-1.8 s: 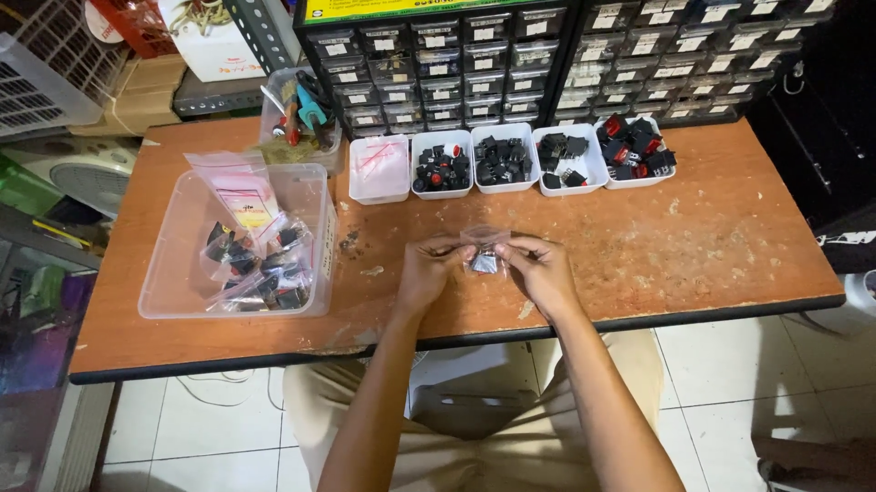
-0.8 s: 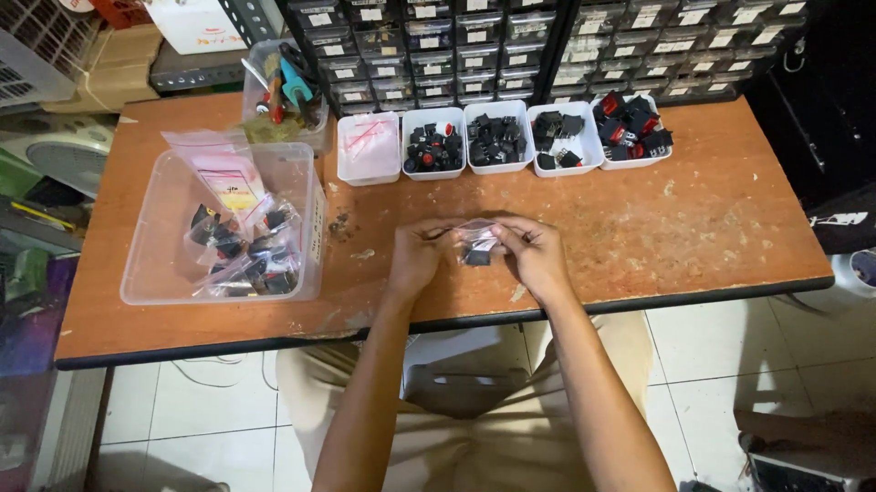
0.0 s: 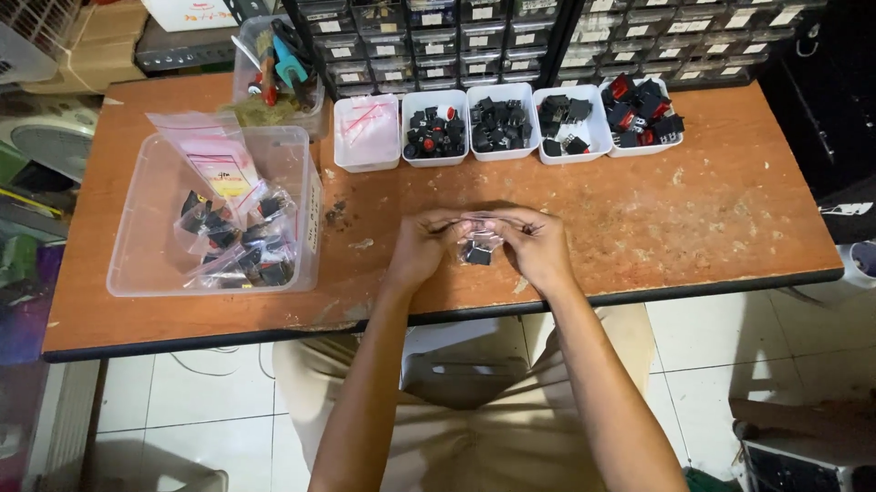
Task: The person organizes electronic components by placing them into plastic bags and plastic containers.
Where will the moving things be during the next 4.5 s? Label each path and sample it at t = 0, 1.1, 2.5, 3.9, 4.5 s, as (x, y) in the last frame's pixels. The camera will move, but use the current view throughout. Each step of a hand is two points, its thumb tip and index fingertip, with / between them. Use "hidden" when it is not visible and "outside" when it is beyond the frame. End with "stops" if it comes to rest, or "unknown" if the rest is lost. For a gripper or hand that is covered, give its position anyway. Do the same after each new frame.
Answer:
small clear zip bag containing a black switch: (478, 243) (481, 242) (471, 235) (459, 226) (396, 209)
left hand: (471, 225)/(473, 212) (465, 216)/(469, 215) (465, 208)/(468, 206) (432, 208)/(443, 206) (366, 199)/(375, 191)
right hand: (491, 220)/(488, 206) (494, 218)/(491, 207) (486, 211)/(484, 206) (478, 239)/(500, 182) (502, 230)/(504, 214)

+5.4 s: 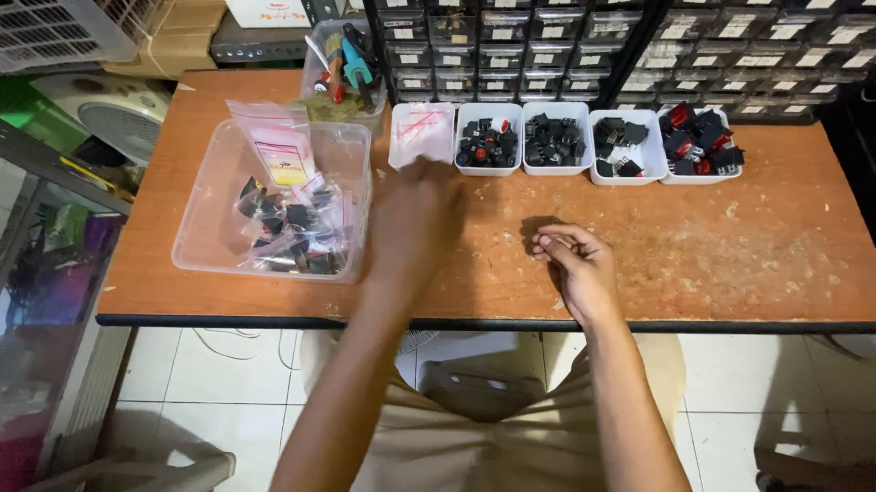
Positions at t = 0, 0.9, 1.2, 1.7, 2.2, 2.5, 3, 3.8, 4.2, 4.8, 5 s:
small clear zip bag: hidden (522, 220) (525, 236) (531, 240) (531, 240) (527, 223) (512, 236) (531, 214) (523, 192) (507, 251) (492, 214)
left hand: (454, 197)/(451, 186) (500, 204)/(508, 192) (494, 227)/(484, 197) (532, 241)/(534, 225) (532, 218)/(529, 217) (519, 197)/(520, 200) (517, 200)/(513, 202) (501, 205)/(500, 203) (483, 198)/(487, 197) (516, 222)/(516, 211) (475, 190)/(478, 192)
right hand: (543, 240)/(543, 231) (565, 236)/(547, 213) (555, 232)/(554, 220) (536, 236)/(534, 235) (536, 235)/(532, 239) (538, 234)/(534, 240) (564, 220)/(549, 224) (537, 222)/(558, 185) (561, 200)/(570, 179) (500, 241)/(491, 248) (523, 223)/(516, 232)

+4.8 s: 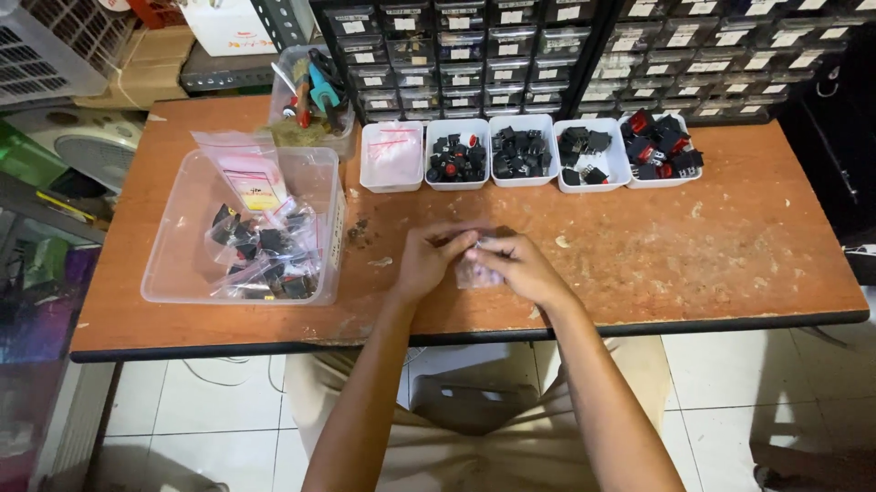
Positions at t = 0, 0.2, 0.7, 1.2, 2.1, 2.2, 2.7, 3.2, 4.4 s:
small clear zip bag: (478, 262) (461, 227) (479, 235) (481, 247) (475, 249) (475, 247) (471, 225) (479, 217) (467, 220)
left hand: (483, 233)/(484, 223) (442, 205)/(445, 207) (462, 223)/(461, 223) (477, 234)/(479, 228) (479, 237)/(475, 232) (480, 238)/(471, 232) (492, 243)/(487, 234) stops
right hand: (469, 253)/(462, 260) (493, 234)/(486, 243) (508, 220)/(505, 218) (490, 229)/(487, 229) (476, 253)/(478, 242) (478, 255)/(477, 239) (480, 243)/(478, 245) stops

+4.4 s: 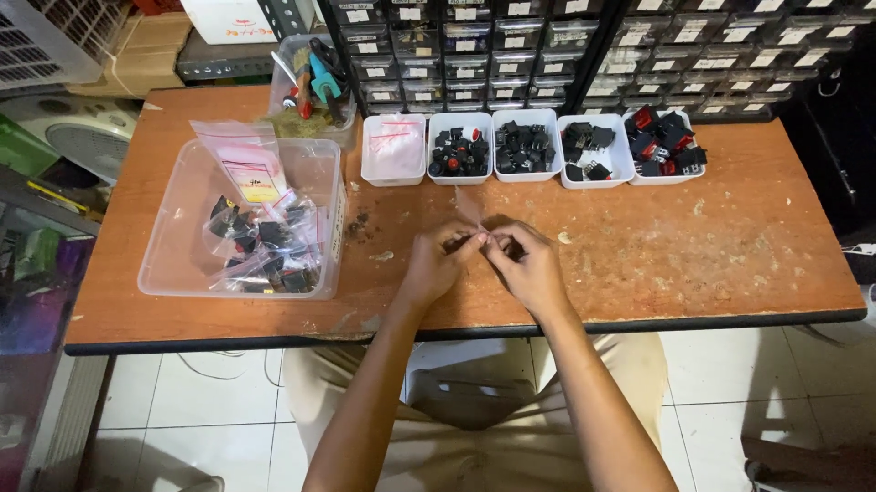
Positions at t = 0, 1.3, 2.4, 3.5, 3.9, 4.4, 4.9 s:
small clear zip bag: (472, 216) (472, 238) (495, 228) (486, 233) (483, 232) (486, 230) (490, 239)
black rocker switch: (598, 172) (598, 172) (598, 172) (598, 174) (598, 159) (530, 215) (509, 231)
left hand: (493, 238)/(486, 232) (476, 244)/(480, 227) (507, 248)/(483, 233) (496, 249)/(470, 218) (494, 246)/(467, 216) (497, 250)/(468, 213) (503, 257)/(479, 224)
right hand: (489, 241)/(487, 236) (472, 270)/(478, 240) (504, 229)/(499, 229) (594, 178)/(608, 163) (607, 169)/(609, 146) (526, 223)/(539, 204) (512, 235)/(521, 221)

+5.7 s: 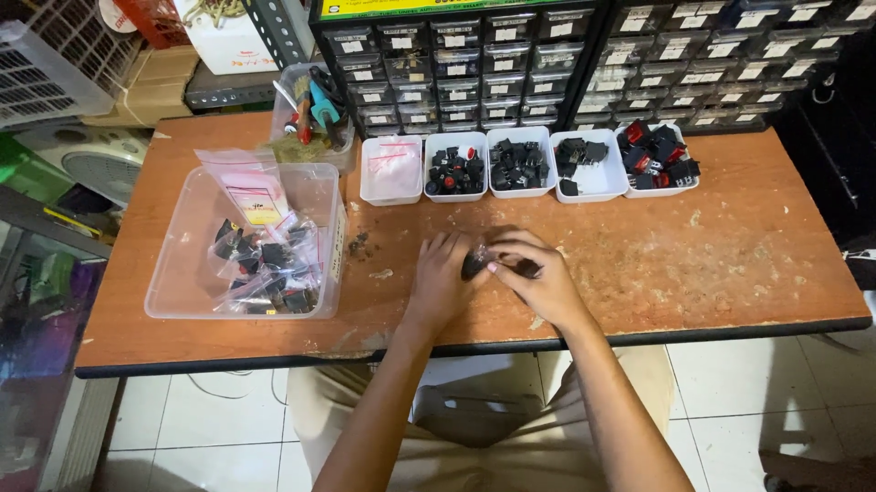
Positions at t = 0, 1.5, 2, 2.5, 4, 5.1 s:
small clear zip bag: (479, 258) (472, 234) (475, 236) (474, 231) (490, 255) (485, 257)
left hand: (492, 271)/(476, 247) (478, 255)/(475, 231) (482, 269)/(474, 220) (482, 270)/(476, 219) (488, 260)/(486, 247) (490, 261)/(489, 252)
right hand: (488, 270)/(487, 252) (497, 255)/(504, 229) (496, 256)/(507, 226) (495, 266)/(508, 226) (482, 265)/(486, 252) (476, 270)/(482, 258)

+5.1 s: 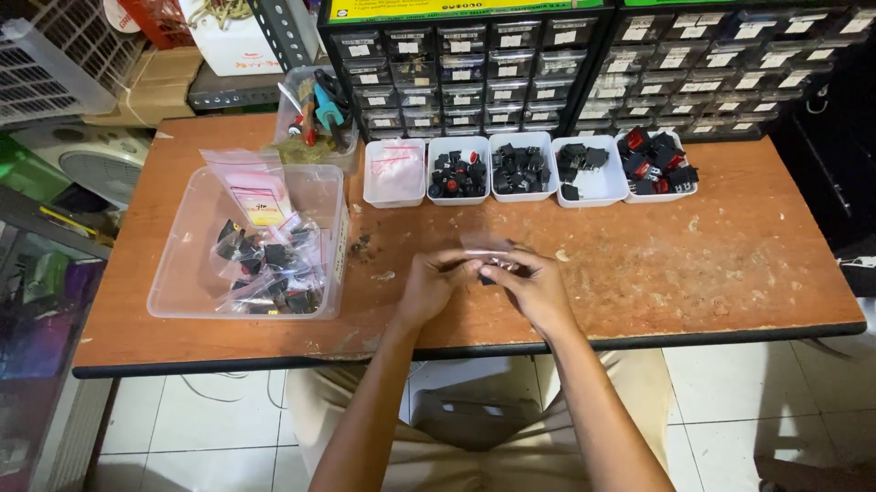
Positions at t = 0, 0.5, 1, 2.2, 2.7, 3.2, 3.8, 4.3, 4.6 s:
small clear zip bag: (487, 258) (491, 258) (496, 274) (489, 283) (483, 274) (483, 268) (487, 266) (482, 250) (473, 253)
black rocker switch: (489, 275) (491, 277) (496, 292) (490, 298) (480, 292) (480, 283) (484, 284) (481, 255) (480, 260)
left hand: (492, 263)/(491, 253) (484, 262)/(487, 248) (489, 281)/(490, 252) (485, 258)/(486, 250) (471, 249)/(474, 244) (480, 251)/(479, 244) (484, 261)/(479, 249) (477, 260)/(466, 238) (478, 268)/(470, 243)
right hand: (479, 271)/(485, 259) (502, 252)/(502, 246) (501, 251)/(502, 243) (481, 264)/(487, 250) (492, 257)/(494, 248) (503, 252)/(498, 248) (500, 253)/(499, 243) (490, 260)/(499, 241) (496, 265)/(499, 251)

